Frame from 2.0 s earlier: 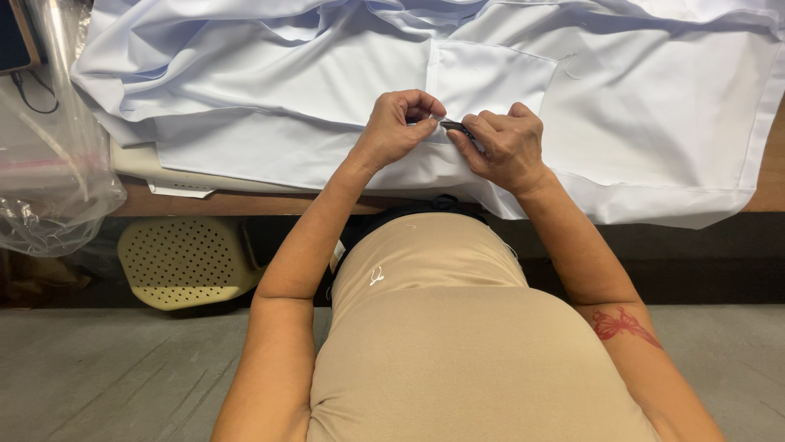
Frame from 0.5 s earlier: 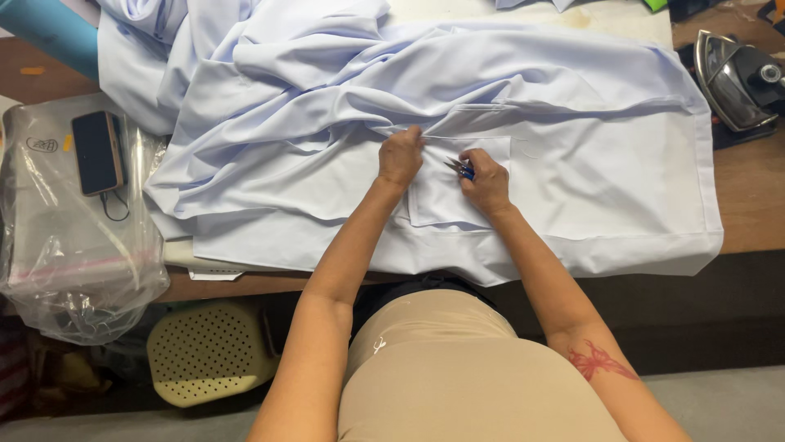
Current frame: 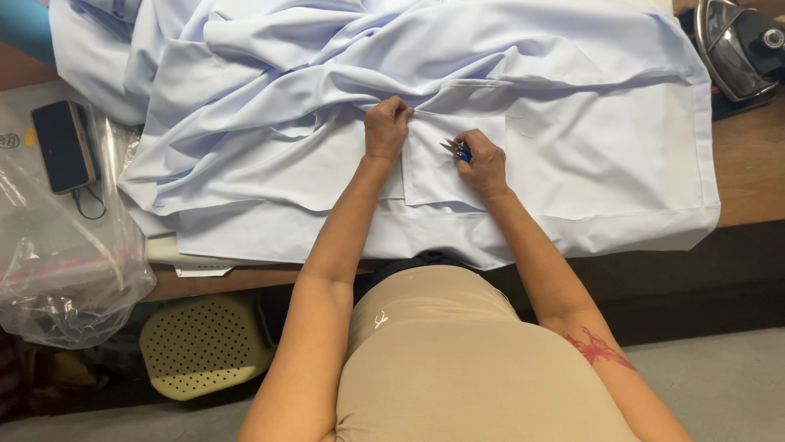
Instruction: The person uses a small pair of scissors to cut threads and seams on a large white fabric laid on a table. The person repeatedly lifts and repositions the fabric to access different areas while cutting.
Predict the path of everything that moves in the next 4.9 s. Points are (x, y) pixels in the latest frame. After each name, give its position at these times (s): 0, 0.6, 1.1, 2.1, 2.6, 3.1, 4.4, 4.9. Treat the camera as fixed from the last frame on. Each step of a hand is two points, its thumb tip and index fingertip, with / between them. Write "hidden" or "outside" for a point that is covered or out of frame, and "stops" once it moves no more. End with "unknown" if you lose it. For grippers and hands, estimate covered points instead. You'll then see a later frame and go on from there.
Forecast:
small blue-handled thread scissors: (459, 150) (461, 154) (462, 154) (442, 130) (415, 121) (444, 106) (421, 123) (470, 119)
large white fabric garment with pocket: (429, 113) (427, 120) (427, 123) (423, 120) (416, 113) (419, 116) (418, 114) (412, 122)
left hand: (410, 110)/(404, 111) (410, 116)/(404, 113) (399, 115)/(402, 111) (399, 110)/(397, 115) (405, 123)/(397, 110) (404, 129)/(408, 120) (400, 118)/(398, 121) (90, 218)/(76, 206)
right hand: (463, 152)/(460, 142) (462, 154)/(461, 147) (460, 153)/(461, 148) (429, 131)/(440, 129) (410, 124)/(414, 118) (427, 115)/(427, 123) (418, 128)/(429, 129) (469, 120)/(466, 127)

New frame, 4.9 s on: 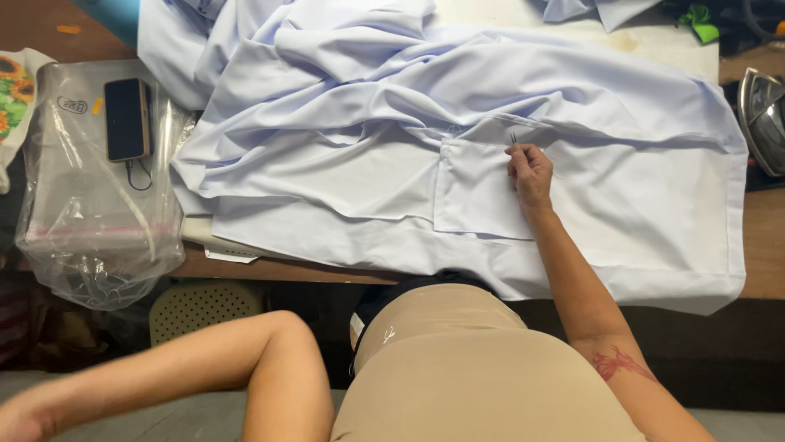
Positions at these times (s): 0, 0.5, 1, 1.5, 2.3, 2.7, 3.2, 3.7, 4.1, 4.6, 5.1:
small blue-handled thread scissors: (515, 145) (525, 147) (511, 157) (503, 127) (483, 130) (468, 148) (462, 142) (484, 140) (507, 201) (606, 195) (510, 161)
large white fabric garment with pocket: (461, 140) (461, 140) (475, 143) (474, 141) (467, 139) (462, 137) (460, 135) (459, 135) (472, 139) (479, 144) (478, 164)
left hand: (155, 167)/(146, 154) (431, 142)/(420, 122) (465, 150)/(454, 125) (467, 145)/(464, 136) (452, 133)/(452, 133) (441, 126)/(441, 129) (439, 126)/(440, 130) (429, 129)/(428, 131) (179, 166)/(167, 157) (469, 169)/(456, 154) (452, 182)/(455, 180)
right hand: (514, 145)/(509, 151) (510, 143)/(512, 149) (490, 150)/(498, 140) (482, 125)/(488, 133) (467, 125)/(472, 127) (454, 146)/(470, 150) (453, 141)/(465, 151) (473, 133)/(480, 143) (497, 207)/(507, 196) (587, 184)/(585, 191) (507, 161)/(507, 151)

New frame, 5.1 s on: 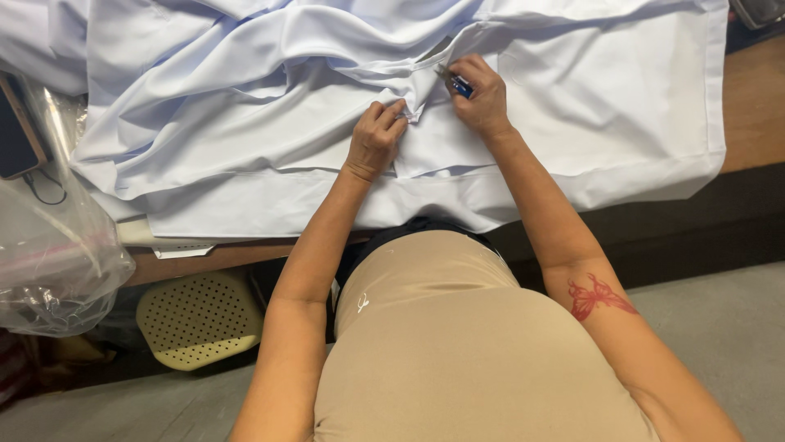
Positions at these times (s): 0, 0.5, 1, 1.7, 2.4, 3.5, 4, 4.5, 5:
small blue-handled thread scissors: (456, 82) (430, 101) (455, 100) (437, 56) (452, 126) (439, 90) (465, 69) (427, 99) (452, 81)
large white fabric garment with pocket: (420, 96) (408, 86) (418, 86) (413, 77) (420, 89) (419, 93) stops
left hand: (398, 125)/(400, 121) (403, 114)/(398, 112) (405, 111)/(414, 103) (413, 102)/(409, 78) (411, 97)/(413, 85) (407, 106)/(414, 104) (413, 104)/(409, 106) (406, 99)/(403, 105) (398, 107)/(399, 112)
right hand: (452, 83)/(450, 71) (426, 103)/(423, 95) (445, 113)/(448, 113) (442, 71)/(437, 55) (461, 132)/(454, 124) (423, 101)/(428, 111) (453, 83)/(442, 96) (423, 107)/(443, 101) (442, 87)/(459, 85)

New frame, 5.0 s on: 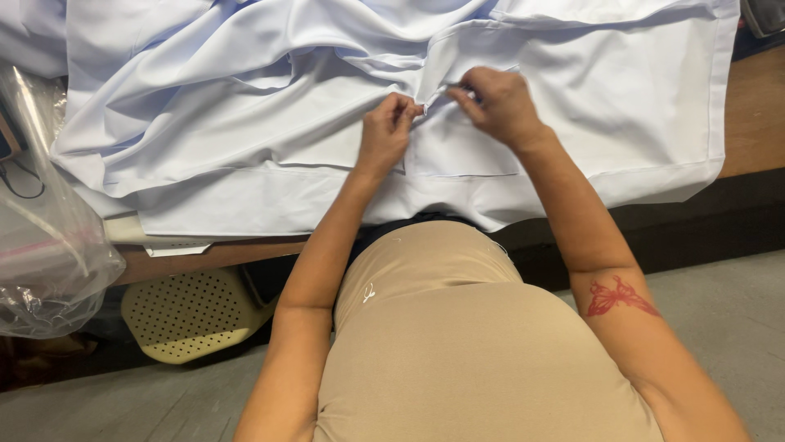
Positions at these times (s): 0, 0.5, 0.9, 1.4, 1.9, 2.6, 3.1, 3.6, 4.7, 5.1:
small blue-handled thread scissors: (464, 87) (520, 79) (435, 72) (497, 96) (527, 99) (535, 32) (498, 69) (499, 53) (385, 89) (340, 50)
large white fabric garment with pocket: (427, 101) (429, 91) (422, 74) (414, 69) (417, 64) (389, 75) (371, 77) (364, 73) (336, 79) (346, 80)
left hand: (408, 111)/(408, 116) (258, 139)/(213, 107) (410, 85)/(402, 48) (407, 139)/(390, 76) (482, 173)/(498, 134) (397, 124)/(381, 40) (325, 27)/(326, 31) (432, 170)/(444, 157) (298, 68)/(280, 65) (324, 81)/(293, 66)
right hand: (453, 92)/(470, 91) (499, 74)/(509, 70) (422, 70)/(425, 59) (490, 96)/(499, 87) (518, 88)/(519, 99) (522, 30)/(515, 23) (479, 73)/(474, 73) (472, 61)/(476, 56) (371, 91)/(374, 79) (316, 74)/(318, 75)

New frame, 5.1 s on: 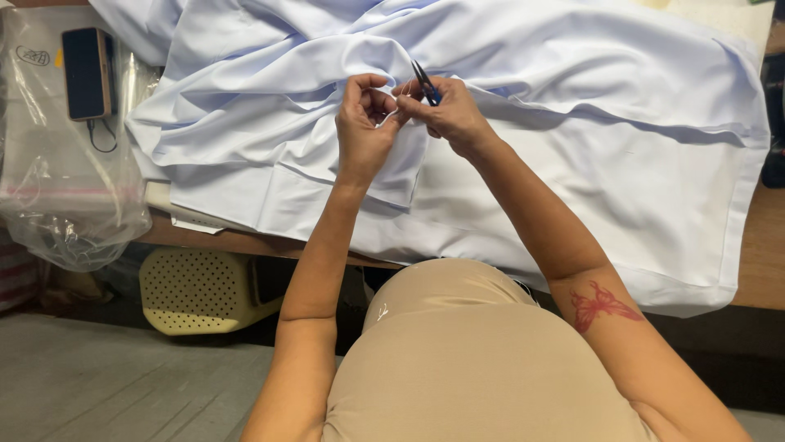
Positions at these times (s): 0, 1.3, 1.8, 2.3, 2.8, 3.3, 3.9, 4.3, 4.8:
small blue-handled thread scissors: (428, 87) (415, 122) (473, 92) (513, 132) (477, 95) (483, 98) (705, 119) (666, 140) (716, 180)
left hand: (407, 109)/(386, 91) (412, 146)/(405, 108) (299, 120)/(241, 86) (196, 155)/(127, 161) (341, 113)/(330, 114) (345, 109)/(337, 112) (343, 109)/(330, 108) (316, 107)/(305, 108) (482, 162)/(465, 122)
right hand: (403, 101)/(404, 103) (412, 113)/(424, 136) (472, 71)/(470, 100) (488, 129)/(497, 133) (463, 103)/(460, 87) (456, 107)/(458, 102) (677, 108)/(674, 111) (651, 135)/(660, 132) (696, 177)/(727, 177)

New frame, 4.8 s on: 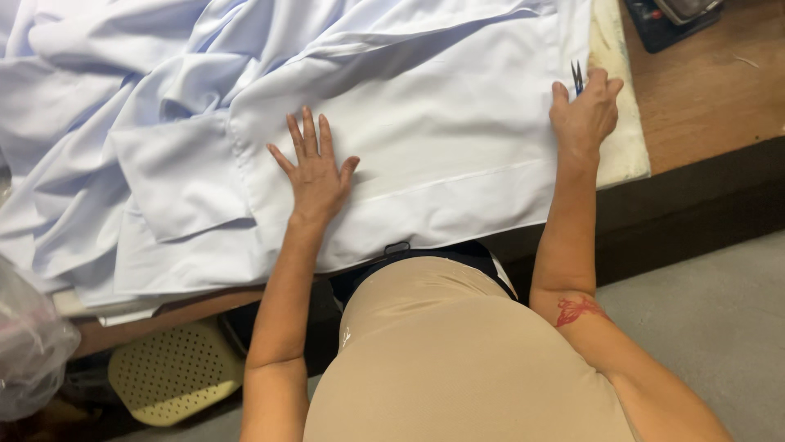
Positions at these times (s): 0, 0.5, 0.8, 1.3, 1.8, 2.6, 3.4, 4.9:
small blue-handled thread scissors: (579, 83) (622, 124) (593, 120) (646, 136) (369, 113) (376, 100) (348, 119) (364, 105)
large white fabric garment with pocket: (264, 129) (299, 116) (293, 118) (302, 151) (287, 148) (278, 148) (277, 147) (266, 153)
left hand: (353, 156)/(318, 123) (445, 209)/(454, 184) (402, 222)/(405, 191) (345, 246)/(352, 210) (363, 137)/(331, 100) (339, 117)/(339, 120) (338, 111)/(336, 120) (345, 131)/(340, 132)
right hand: (561, 87)/(588, 76) (599, 117)/(602, 125) (564, 124)/(579, 129) (630, 142)/(647, 136) (356, 126)/(368, 112) (357, 111)/(366, 98) (351, 124)/(367, 129) (362, 106)/(375, 106)

